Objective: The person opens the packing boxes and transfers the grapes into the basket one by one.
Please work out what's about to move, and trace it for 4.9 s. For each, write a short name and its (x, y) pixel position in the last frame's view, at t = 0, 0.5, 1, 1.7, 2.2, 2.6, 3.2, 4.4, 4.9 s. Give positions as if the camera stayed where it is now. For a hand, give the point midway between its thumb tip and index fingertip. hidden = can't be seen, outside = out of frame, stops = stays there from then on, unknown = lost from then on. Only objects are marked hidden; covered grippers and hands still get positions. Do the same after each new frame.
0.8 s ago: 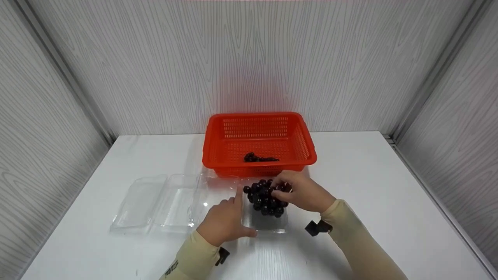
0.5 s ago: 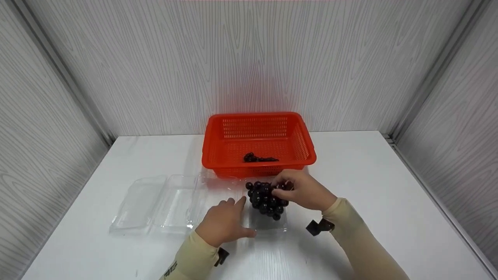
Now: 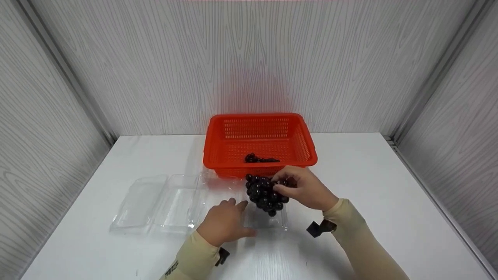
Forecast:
large bunch of dark grapes: (267, 194) (267, 186) (271, 176) (277, 166) (279, 163) (283, 158) (287, 154) (292, 138) (291, 135)
right hand: (270, 183) (272, 175) (278, 168) (284, 159) (286, 156) (290, 152) (294, 148) (299, 132) (297, 124)

